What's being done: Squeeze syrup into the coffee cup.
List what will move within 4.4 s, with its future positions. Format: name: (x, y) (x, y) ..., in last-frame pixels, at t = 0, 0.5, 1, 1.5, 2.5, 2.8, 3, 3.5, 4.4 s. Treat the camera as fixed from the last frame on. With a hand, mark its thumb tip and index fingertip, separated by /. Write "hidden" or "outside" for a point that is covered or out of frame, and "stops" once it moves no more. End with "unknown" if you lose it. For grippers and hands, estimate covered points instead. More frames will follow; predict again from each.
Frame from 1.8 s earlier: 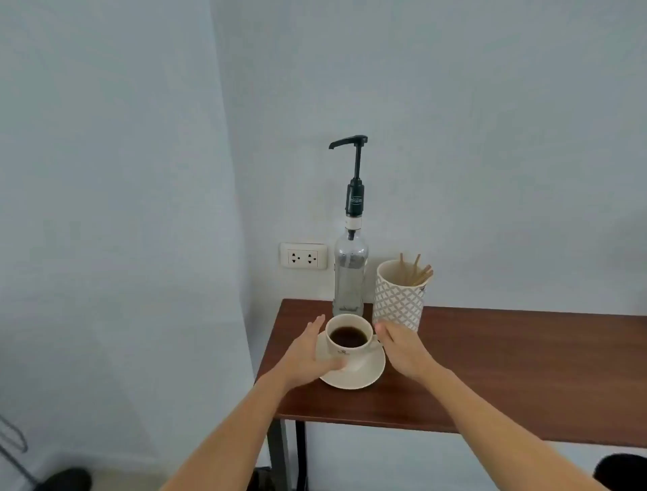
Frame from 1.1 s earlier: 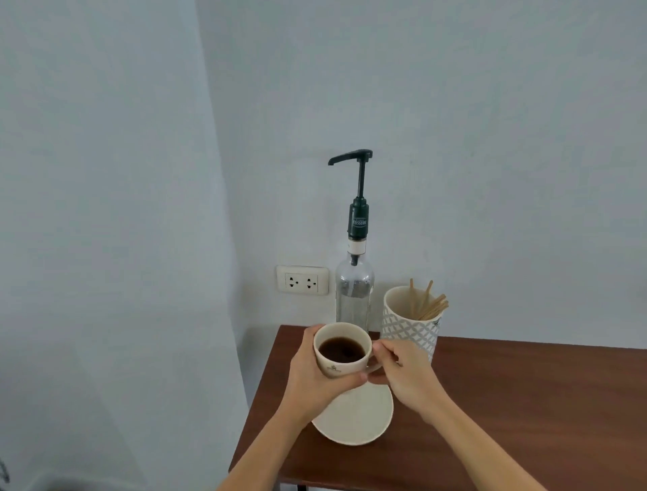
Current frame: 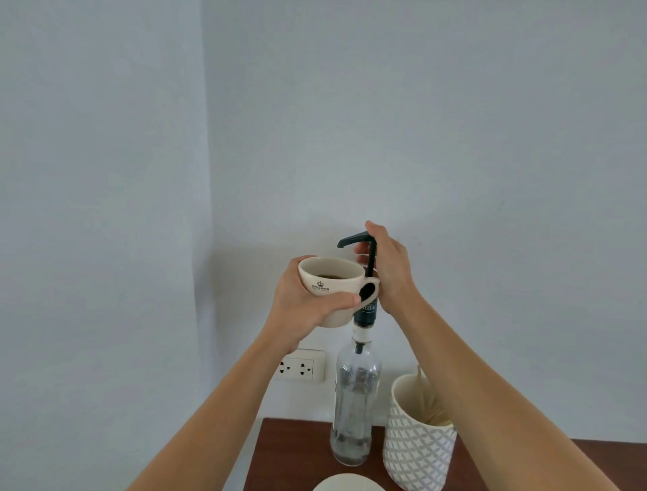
right hand: (368, 225)/(361, 246) (364, 234)/(358, 241) (366, 235)/(362, 245) (367, 240)/(361, 249) (359, 231)/(359, 242) (361, 237)/(358, 245) stops

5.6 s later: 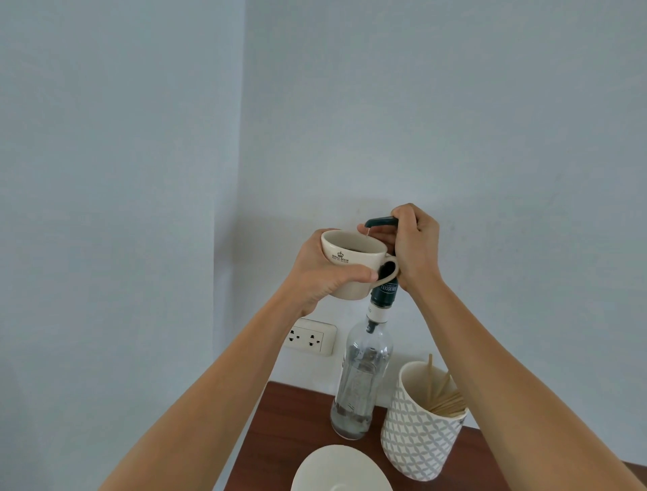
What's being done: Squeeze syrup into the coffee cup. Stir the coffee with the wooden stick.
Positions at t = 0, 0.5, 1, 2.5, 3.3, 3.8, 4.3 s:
white coffee cup: (353, 262) (352, 259) (353, 308) outside stops
left hand: (378, 279)/(351, 239) (377, 278)/(349, 235) (379, 341)/(347, 279) outside/(341, 452) stops
right hand: (395, 219)/(390, 227) (399, 191)/(387, 211) (406, 297)/(376, 309) (454, 418)/(455, 400) (410, 432)/(420, 431) (387, 441)/(389, 446) (378, 446)/(377, 447)

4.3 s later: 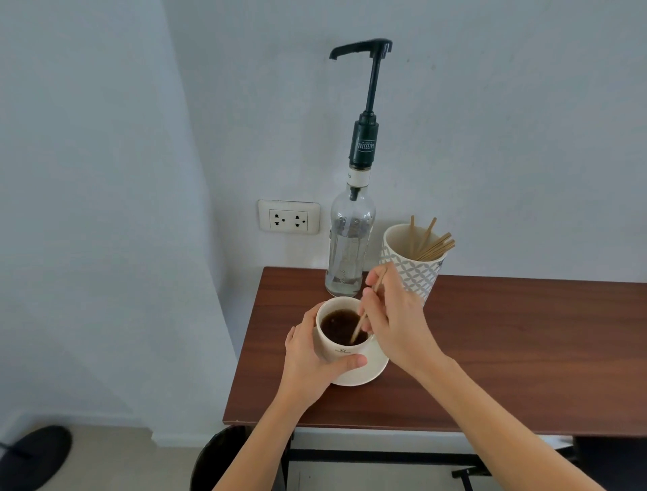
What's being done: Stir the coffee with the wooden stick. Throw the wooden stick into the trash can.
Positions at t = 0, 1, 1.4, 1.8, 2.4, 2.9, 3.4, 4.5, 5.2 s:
wooden stir stick: (368, 306) (377, 289) (367, 303) (356, 297) (358, 295) (375, 292) (408, 286) (168, 401) (168, 441)
left hand: (372, 358)/(338, 300) (371, 357)/(336, 301) (370, 357)/(337, 301) (370, 359)/(337, 302) (370, 359)/(337, 302) (370, 359)/(337, 301) (371, 359)/(339, 303) (148, 319)/(128, 298) (148, 322)/(129, 300)
right hand: (367, 288)/(366, 287) (373, 277)/(369, 273) (367, 283)/(364, 281) (358, 282)/(356, 282) (361, 279)/(359, 279) (382, 270)/(382, 272) (411, 269)/(411, 270) (185, 391)/(176, 395) (203, 415)/(200, 407)

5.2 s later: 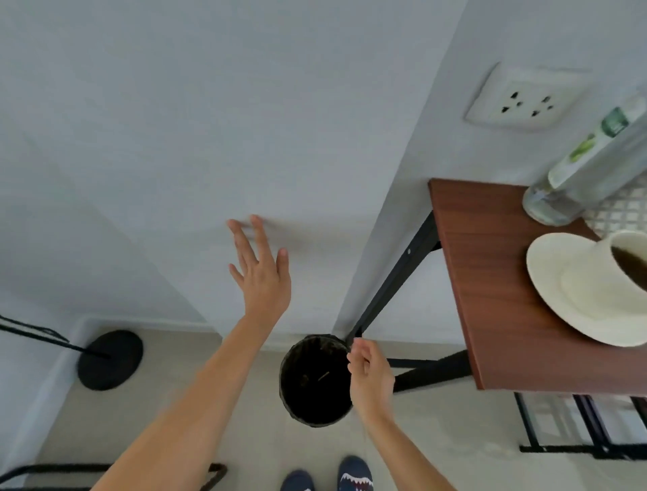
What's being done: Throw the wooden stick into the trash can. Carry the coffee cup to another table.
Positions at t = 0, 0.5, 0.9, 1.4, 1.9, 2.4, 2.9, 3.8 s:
white coffee cup: (614, 275) (614, 275) (614, 275) (642, 317) outside outside hidden hidden
white saucer: (590, 291) (590, 291) (590, 291) (602, 330) (617, 378) (636, 469) hidden hidden
left hand: (279, 247)/(250, 217) (541, 298)/(509, 230) (596, 307)/(537, 254) (612, 350)/(558, 287) (633, 414)/(575, 333) outside/(580, 488) unknown
right hand: (354, 350)/(350, 342) outside outside outside outside outside unknown

